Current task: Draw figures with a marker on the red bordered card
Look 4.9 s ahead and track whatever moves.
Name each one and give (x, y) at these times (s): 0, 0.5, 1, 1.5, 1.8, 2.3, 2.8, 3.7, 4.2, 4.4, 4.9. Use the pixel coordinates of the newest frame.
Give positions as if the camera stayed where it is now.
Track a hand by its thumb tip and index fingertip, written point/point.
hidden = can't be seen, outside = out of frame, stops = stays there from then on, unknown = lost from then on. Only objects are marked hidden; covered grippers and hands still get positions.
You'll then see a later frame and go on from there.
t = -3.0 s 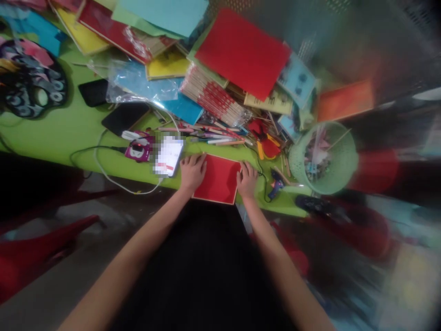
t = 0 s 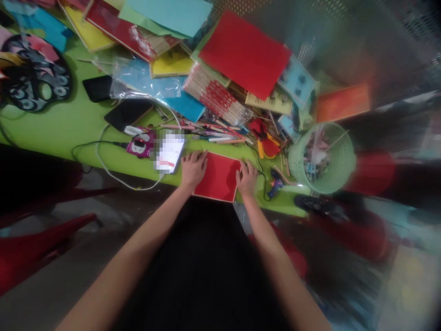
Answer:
left hand: (204, 159)/(207, 152) (198, 159)/(201, 154) (195, 160)/(199, 156) (196, 159)/(201, 155) (198, 158)/(204, 152) stops
right hand: (238, 171)/(239, 161) (234, 168)/(234, 157) (208, 165)/(206, 153) (209, 165)/(206, 152) (218, 169)/(218, 155) (239, 172)/(242, 161) stops

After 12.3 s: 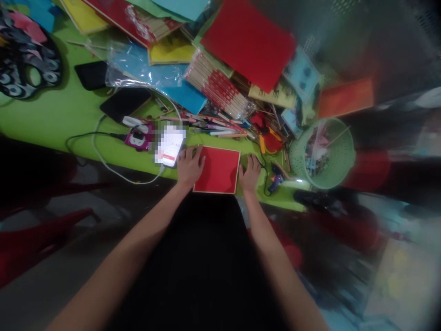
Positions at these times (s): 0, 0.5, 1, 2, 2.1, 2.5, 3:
right hand: (242, 165)/(247, 156) (241, 165)/(247, 156) (238, 166)/(243, 156) (241, 174)/(242, 164) (240, 172)/(241, 162) (234, 163)/(236, 151) (232, 164)/(236, 151)

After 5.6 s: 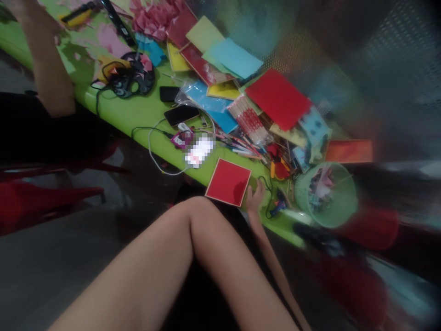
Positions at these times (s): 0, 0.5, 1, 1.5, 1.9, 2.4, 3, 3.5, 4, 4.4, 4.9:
right hand: (252, 187)/(257, 180) (251, 187)/(254, 180) (250, 185)/(256, 177) (247, 180)/(252, 171) (246, 179)/(251, 170) (246, 181)/(252, 171) (245, 190)/(248, 182) (248, 189)/(246, 179) (249, 181)/(244, 171) (246, 172)/(239, 163) (247, 164)/(241, 156)

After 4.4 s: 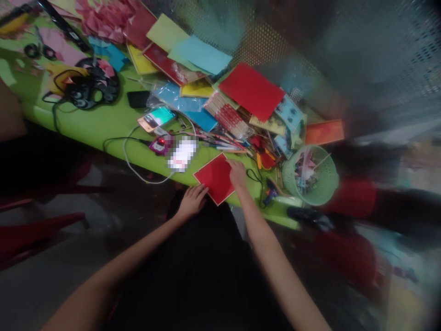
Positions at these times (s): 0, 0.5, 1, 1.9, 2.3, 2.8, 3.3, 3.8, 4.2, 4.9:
red bordered card: (216, 179) (223, 176) (229, 176) stops
white marker: (225, 148) (225, 148) (225, 148) (234, 171) (238, 174) (236, 178) (244, 178) (245, 183) (276, 182) (254, 175)
left hand: (203, 199)/(209, 187) (212, 205)/(220, 196) (220, 207)/(227, 198) (221, 172)/(221, 170) (228, 180)/(225, 184) (230, 177)/(240, 169) (231, 183)/(228, 184) (235, 187)/(229, 191) (228, 182)/(221, 190) (212, 175)/(217, 167)
right hand: (234, 168)/(226, 160) (233, 160)/(226, 153) (232, 150)/(230, 147) (233, 171)/(233, 168) (242, 168)/(238, 172) (232, 180)/(232, 184) (249, 178)/(243, 178) (252, 172)/(245, 183) (284, 170)/(275, 182) (263, 169)/(256, 174)

